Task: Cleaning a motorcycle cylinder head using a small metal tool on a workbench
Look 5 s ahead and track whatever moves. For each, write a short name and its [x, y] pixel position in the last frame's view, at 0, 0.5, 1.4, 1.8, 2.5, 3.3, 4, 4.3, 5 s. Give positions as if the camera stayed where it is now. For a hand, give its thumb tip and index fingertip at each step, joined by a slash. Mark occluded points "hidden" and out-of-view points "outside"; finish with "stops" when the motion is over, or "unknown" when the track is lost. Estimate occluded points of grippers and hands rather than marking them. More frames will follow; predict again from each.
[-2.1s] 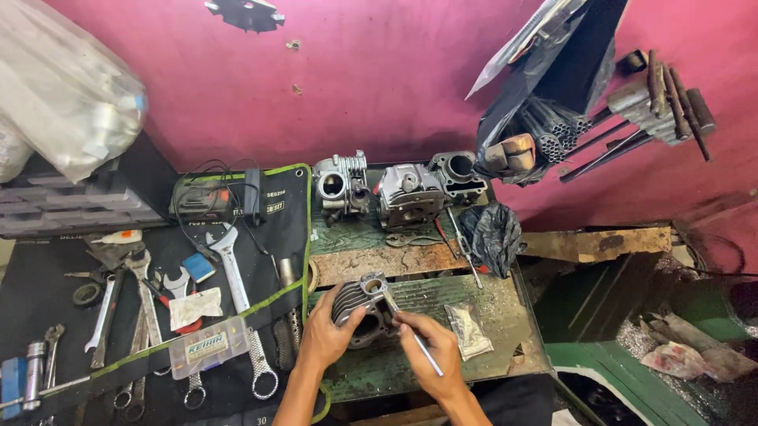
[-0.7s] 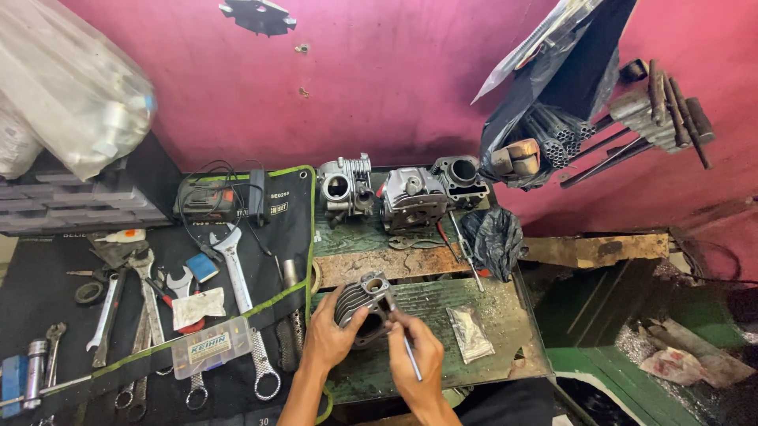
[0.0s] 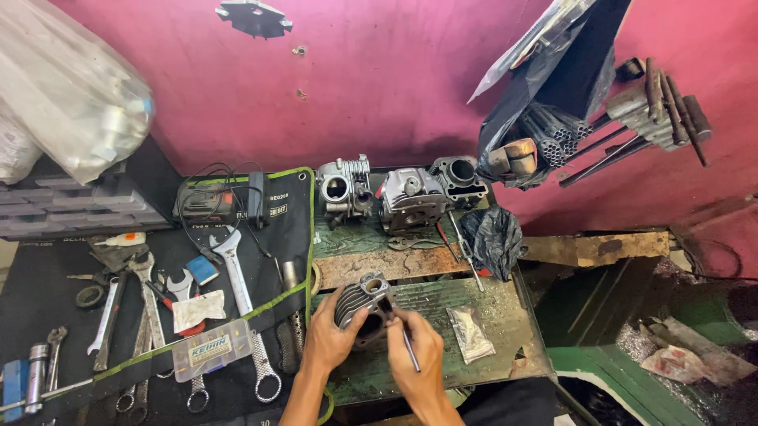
finned metal engine cylinder: [365, 310] [364, 310] [367, 311] [368, 311] [385, 325] [384, 318] [369, 326] [375, 331] [369, 333]
slim metal scraper tool: [405, 336] [407, 330] [436, 338] [422, 340] [453, 340] [469, 344] [458, 354] [442, 352] [433, 356]
left hand: [363, 311]/[343, 286] [363, 310]/[343, 285] [365, 311]/[344, 284] [366, 310]/[345, 284] [382, 335]/[378, 296] [407, 327]/[375, 295] [355, 311]/[355, 280] [378, 360]/[355, 307] [385, 390]/[339, 307]
right hand: [396, 321]/[392, 316] [398, 317]/[392, 310] [426, 324]/[421, 313] [413, 336]/[410, 330] [445, 331]/[435, 322] [464, 339]/[452, 324] [455, 348]/[457, 346] [437, 353]/[437, 347] [431, 359]/[427, 350]

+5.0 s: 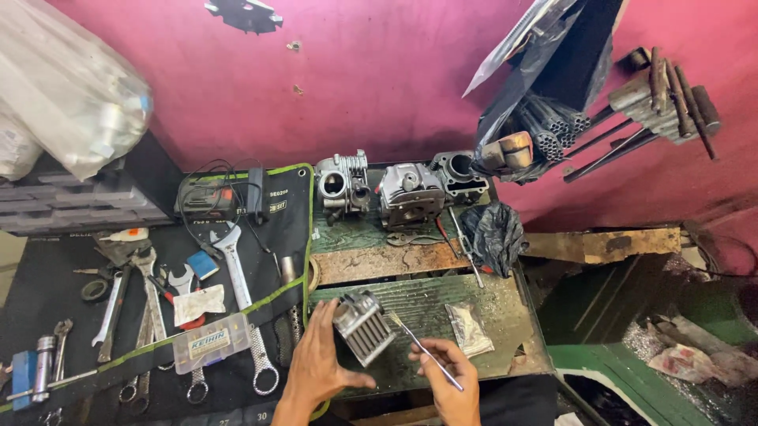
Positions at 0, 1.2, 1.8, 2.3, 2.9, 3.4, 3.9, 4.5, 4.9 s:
slim metal scraper tool: [426, 351] [403, 347] [381, 364] [373, 367] [382, 356] [396, 344] [400, 340] [381, 363] [375, 366]
left hand: [376, 385]/[333, 302] [366, 366]/[329, 296] [367, 367]/[326, 297] [368, 363]/[323, 298] [367, 365]/[322, 297] [364, 367]/[323, 298] [364, 365]/[323, 298] [368, 363]/[322, 297] [371, 360]/[322, 297]
right hand: [424, 355]/[420, 345] [397, 340]/[391, 333] [371, 362]/[359, 339] [364, 365]/[353, 339] [376, 355]/[365, 337] [393, 350]/[380, 329] [395, 338]/[392, 331] [368, 361]/[364, 352] [367, 361]/[363, 355]

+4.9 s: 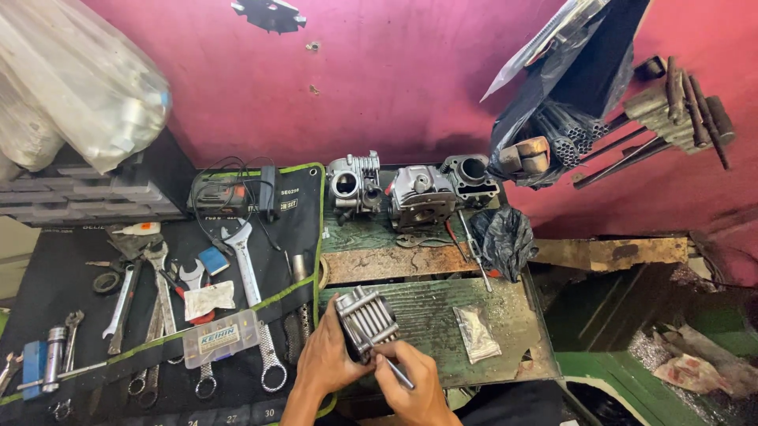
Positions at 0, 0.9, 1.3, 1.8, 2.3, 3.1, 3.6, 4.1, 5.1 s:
slim metal scraper tool: [390, 364] [385, 368] [380, 378] [390, 343] [389, 345] [387, 356] [382, 355] [376, 364] [374, 349]
right hand: [381, 359]/[378, 354] [374, 364]/[370, 356] [371, 375]/[364, 361] [388, 344]/[383, 339] [388, 346]/[382, 343] [383, 351]/[380, 359] [374, 345]/[390, 369] [369, 359]/[366, 356] [361, 348]/[362, 335]

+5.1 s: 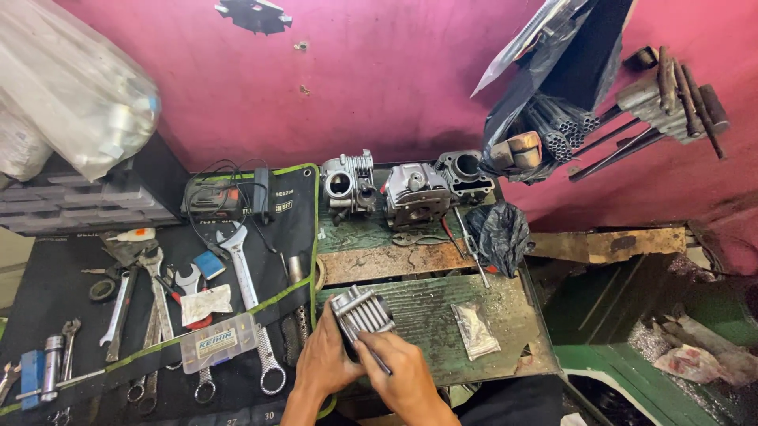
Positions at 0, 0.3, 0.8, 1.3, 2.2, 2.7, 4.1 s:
slim metal scraper tool: [370, 350] [380, 339] [378, 350] [372, 370] [394, 346] [378, 357] [386, 339]
right hand: [356, 349]/[357, 337] [362, 331]/[381, 353] [365, 341]/[366, 344] [361, 358]/[359, 349] [379, 340]/[381, 337] [364, 349]/[364, 347] [374, 320]/[368, 349]

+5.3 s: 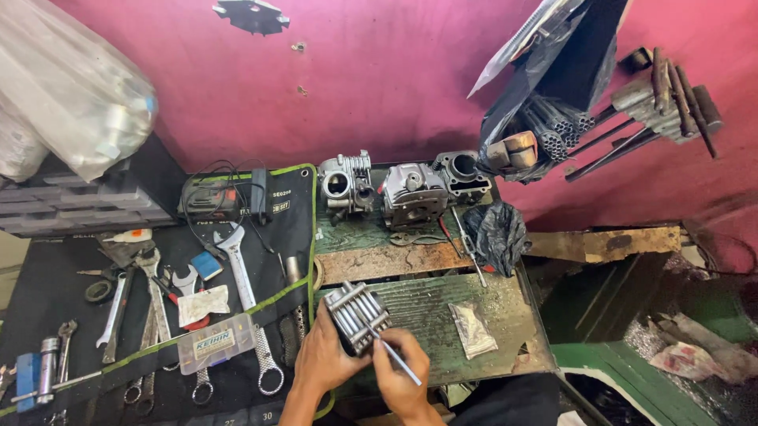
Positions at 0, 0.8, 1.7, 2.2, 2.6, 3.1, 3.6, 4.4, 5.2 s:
slim metal scraper tool: [392, 354] [378, 343] [388, 334] [378, 349] [372, 353] [375, 356] [377, 363] [384, 349] [395, 346]
right hand: [379, 342]/[380, 338] [372, 342]/[369, 339] [385, 312]/[375, 350] [364, 338]/[374, 354] [360, 346]/[367, 352] [361, 345]/[377, 364] [366, 359]/[374, 355] [371, 328]/[361, 363] [381, 325]/[367, 349]

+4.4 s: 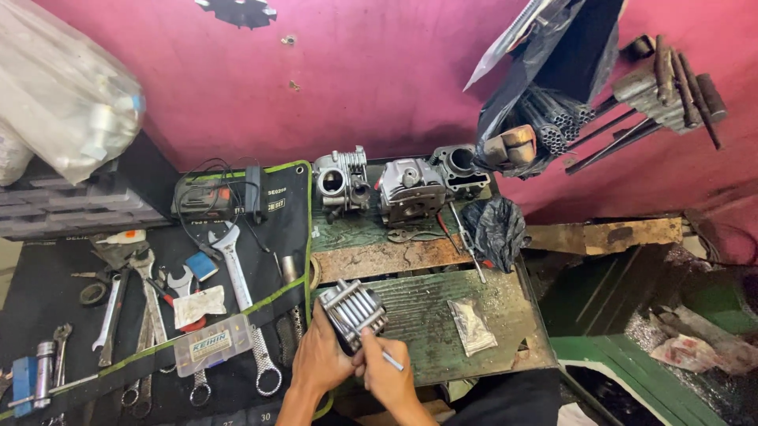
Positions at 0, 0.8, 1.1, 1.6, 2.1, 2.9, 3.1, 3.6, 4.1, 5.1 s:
slim metal scraper tool: [380, 350] [391, 347] [380, 355] [381, 349] [359, 359] [373, 357] [368, 351] [363, 347] [381, 352] hidden
left hand: [366, 344]/[319, 297] [373, 356]/[318, 298] [371, 352]/[318, 300] [371, 350]/[317, 298] [350, 343]/[317, 297] [364, 346]/[320, 298] [368, 352]/[319, 300] stops
right hand: [366, 329]/[357, 365] [377, 326]/[363, 351] [367, 338]/[361, 366] [368, 331]/[361, 361] [347, 347]/[356, 357] [354, 345]/[374, 347] [360, 352]/[358, 342] [356, 342]/[377, 357] [370, 345]/[380, 353] [366, 347]/[377, 353]

